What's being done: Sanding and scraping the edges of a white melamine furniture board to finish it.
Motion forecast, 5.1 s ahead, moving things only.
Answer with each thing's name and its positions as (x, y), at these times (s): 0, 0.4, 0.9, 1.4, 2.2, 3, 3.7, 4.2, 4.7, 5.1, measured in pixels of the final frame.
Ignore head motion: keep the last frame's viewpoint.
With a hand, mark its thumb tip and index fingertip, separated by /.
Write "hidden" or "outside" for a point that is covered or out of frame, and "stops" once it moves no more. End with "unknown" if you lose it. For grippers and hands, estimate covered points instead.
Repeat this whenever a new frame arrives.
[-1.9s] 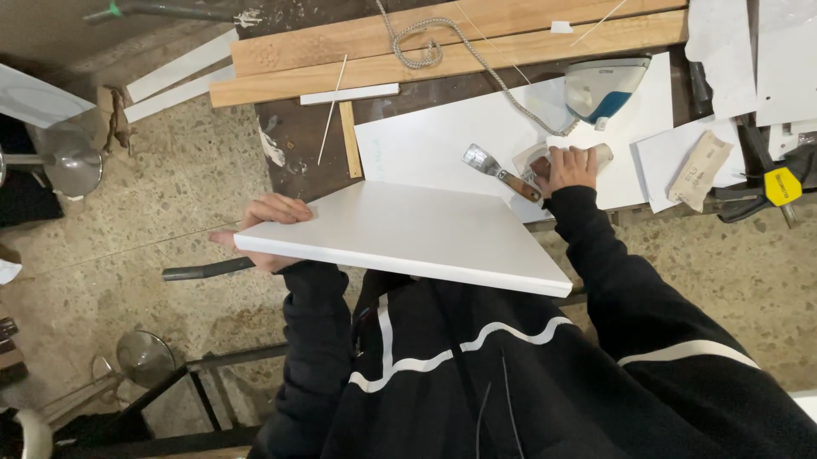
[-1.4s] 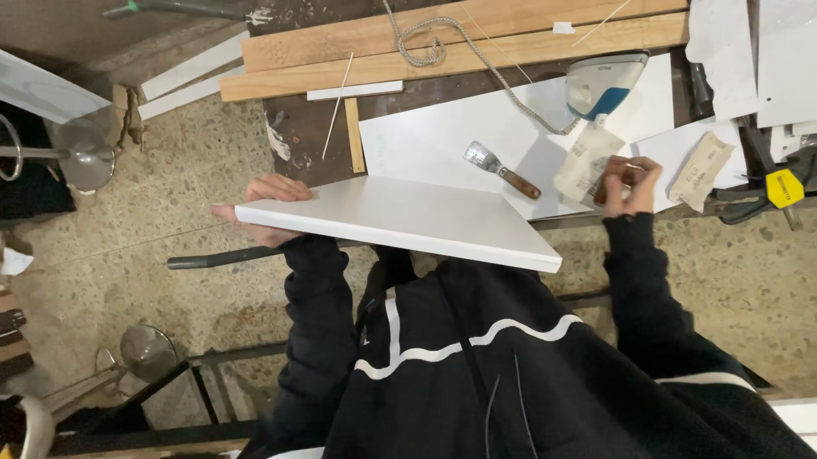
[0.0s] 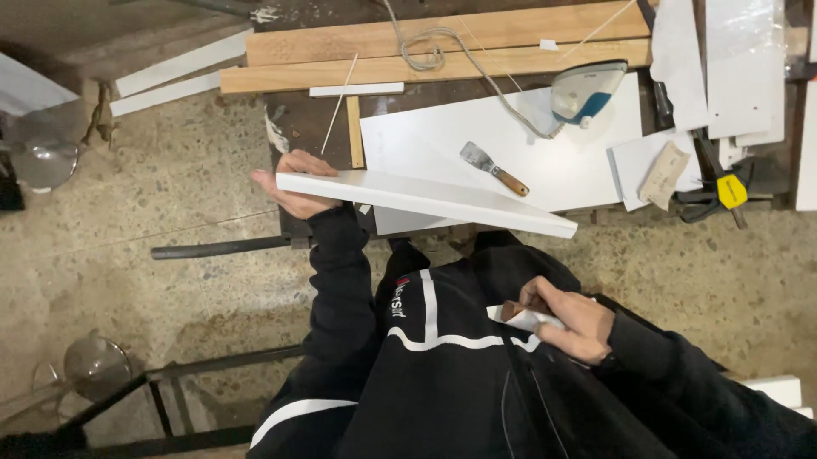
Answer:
white melamine board: (424, 201) (418, 209) (428, 213) (457, 199) (445, 195) (437, 191) (438, 189) (431, 192) (438, 190) (421, 186)
sandpaper with wooden sanding block: (523, 317) (598, 288) (662, 178) (456, 211) (337, 165) (342, 162) (289, 170) (313, 181) (374, 203) (494, 193)
left hand: (254, 181)/(310, 178) (244, 191)/(305, 188) (258, 204)/(316, 197) (312, 160)/(284, 184) (272, 188)/(318, 165) (262, 187)/(311, 172) (265, 183)/(293, 138) (256, 183)/(304, 159) (263, 182)/(300, 155) (258, 181)/(288, 161)
right hand: (541, 332)/(528, 303) (617, 299)/(600, 271) (675, 184)/(673, 161) (471, 205)/(453, 183) (343, 168)/(341, 149) (341, 161)/(339, 142) (307, 164)/(310, 136) (337, 169)/(339, 145) (404, 194)/(399, 175) (510, 198)/(506, 180)

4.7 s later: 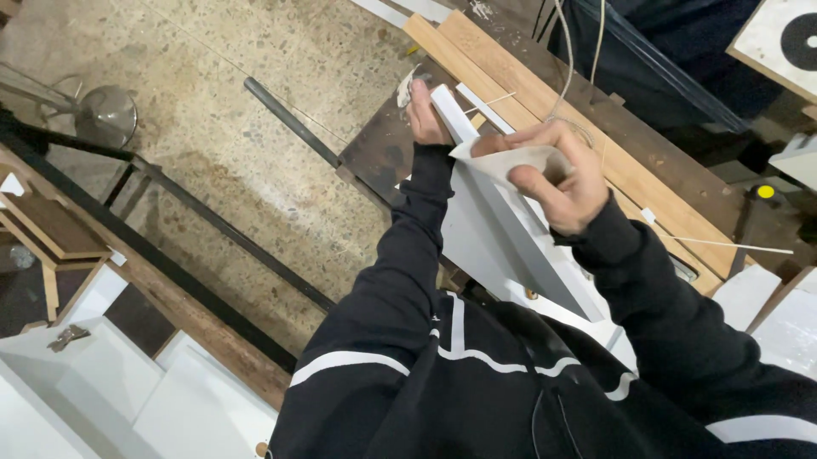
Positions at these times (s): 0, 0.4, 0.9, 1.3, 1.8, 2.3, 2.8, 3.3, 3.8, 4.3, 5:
white melamine board: (513, 217) (499, 203) (502, 201) (499, 191) (495, 191) (495, 187) (511, 175) (516, 180) (515, 177) (542, 206) (528, 200)
sandpaper with wooden sanding block: (503, 159) (582, 240) (626, 266) (638, 298) (663, 323) (613, 291) (591, 262) (585, 236) (560, 206) (631, 264) (564, 199)
left hand: (410, 85)/(449, 96) (402, 83)/(434, 93) (432, 83)/(412, 74) (403, 74)/(437, 77) (429, 79)/(402, 66) (444, 77)/(414, 69) (435, 68)/(457, 110) (443, 70)/(460, 111) (446, 70)/(460, 111) (455, 77)/(469, 100) (455, 72)/(472, 118)
right hand: (527, 175)/(536, 160) (590, 255)/(598, 242) (623, 288)/(631, 274) (651, 318)/(659, 301) (672, 338)/(678, 325) (606, 314)/(617, 297) (591, 287)/(596, 272) (586, 254)/(588, 245) (557, 235)/(561, 212) (612, 280)/(619, 273) (553, 220)/(560, 211)

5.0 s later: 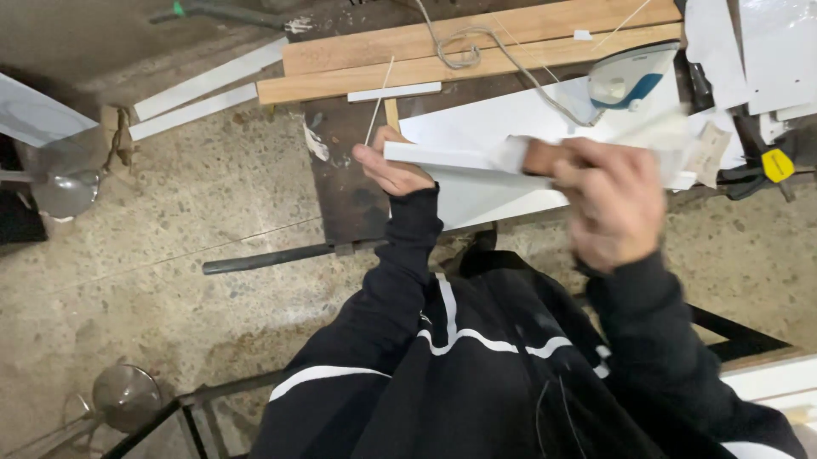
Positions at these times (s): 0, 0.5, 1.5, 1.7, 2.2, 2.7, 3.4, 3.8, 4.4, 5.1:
white melamine board: (517, 176) (525, 175) (539, 173) (534, 170) (552, 176) (533, 176) (556, 176) (539, 174) (534, 180) (544, 184)
sandpaper with wooden sanding block: (557, 157) (590, 164) (410, 139) (558, 144) (480, 145) (573, 147) (458, 153) (809, 181) (660, 162) (727, 220)
left hand: (355, 144)/(400, 155) (373, 149)/(418, 162) (379, 147)/(424, 132) (388, 144)/(436, 154) (379, 148)/(432, 144) (372, 146)/(423, 153) (374, 152)/(422, 153) (370, 153)/(426, 153) (370, 160)/(423, 161) (454, 189)/(439, 138)
right hand: (563, 179)/(567, 172) (585, 176)/(586, 175) (441, 166)/(436, 153) (560, 169)/(557, 168) (484, 170)/(476, 158) (582, 167)/(589, 168) (463, 184)/(467, 170) (796, 203)/outside (654, 174)/(659, 180) (718, 257)/(755, 227)

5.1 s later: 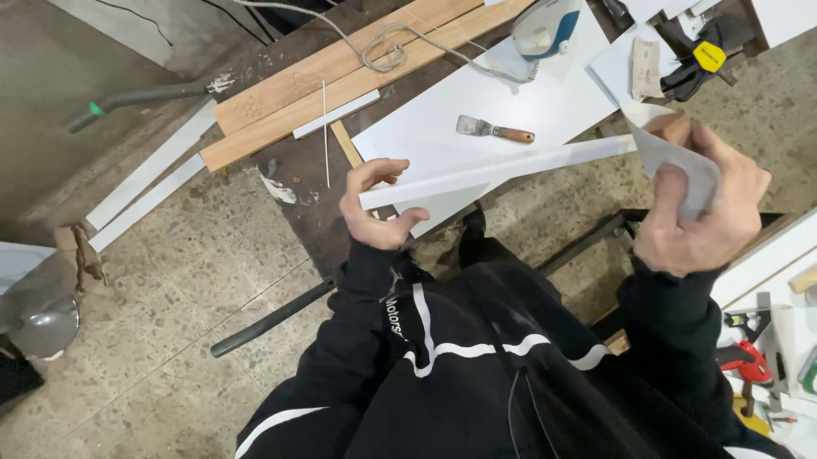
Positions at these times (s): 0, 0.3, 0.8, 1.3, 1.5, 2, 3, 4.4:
white melamine board: (495, 173) (507, 173) (508, 173) (531, 164) (526, 171) (528, 165) (557, 163) (529, 185)
sandpaper with wooden sanding block: (673, 150) (563, 144) (531, 150) (453, 180) (464, 193) (477, 181) (609, 140) (570, 121)
left hand: (413, 207)/(384, 163) (438, 199)/(422, 180) (442, 199)/(422, 183) (422, 195)/(414, 182) (440, 203)/(427, 187) (442, 202)/(427, 182) (464, 195)/(447, 170) (446, 205)/(431, 195)
right hand: (677, 186)/(699, 149) (574, 166)/(592, 140) (537, 173)/(549, 151) (468, 202)/(466, 166) (476, 211)/(478, 189) (492, 208)/(486, 179) (600, 152)/(605, 140) (426, 227)/(410, 205)

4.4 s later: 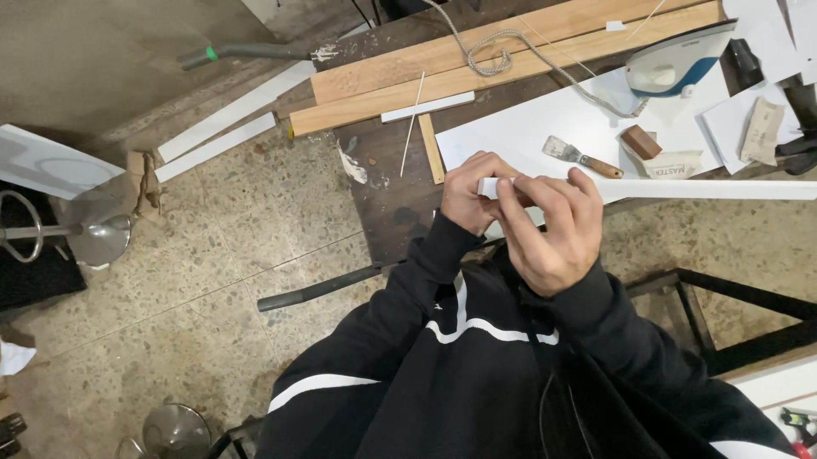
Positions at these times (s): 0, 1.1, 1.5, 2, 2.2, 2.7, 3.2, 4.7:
white melamine board: (625, 191) (647, 188) (629, 182) (658, 154) (647, 164) (565, 173) (571, 172) (585, 172)
putty knife with wooden handle: (582, 158) (582, 158) (582, 158) (593, 138) (639, 94) (681, 173) (653, 157) (610, 152)
left hand: (527, 194)/(516, 181) (537, 199)/(522, 181) (540, 213)/(516, 180) (568, 177)/(523, 156) (529, 163)/(508, 154) (431, 190)/(470, 161) (428, 186)/(464, 162) (430, 180)/(470, 162)
right hand: (508, 209)/(503, 182) (546, 206)/(526, 181) (612, 250)/(611, 239) (595, 166)/(590, 134) (636, 121)/(627, 91) (748, 194)/(666, 173) (711, 192)/(632, 160) (655, 183)/(583, 146)

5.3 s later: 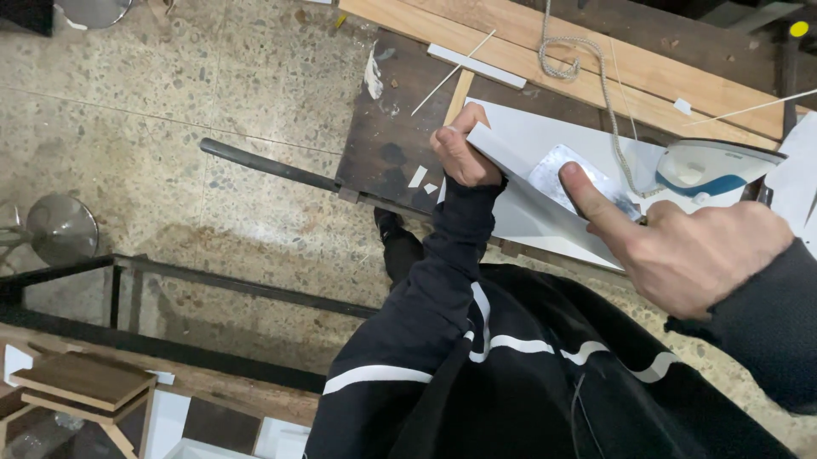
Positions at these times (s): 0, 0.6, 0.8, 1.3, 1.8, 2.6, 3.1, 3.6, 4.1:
white melamine board: (568, 204) (564, 202) (565, 201) (563, 202) (562, 202) (567, 207) (566, 209) (594, 226) (584, 221)
putty knife with wooden handle: (590, 189) (573, 177) (570, 175) (563, 174) (557, 162) (545, 150) (535, 142) (668, 38) (562, 108)
right hand: (608, 239)/(571, 170) (592, 238)/(560, 166) (598, 229)/(557, 162) (588, 234)/(552, 158) (590, 213)/(549, 148) (570, 208)/(538, 142) (565, 200)/(533, 135) (661, 103)/outside (544, 169)/(578, 113)

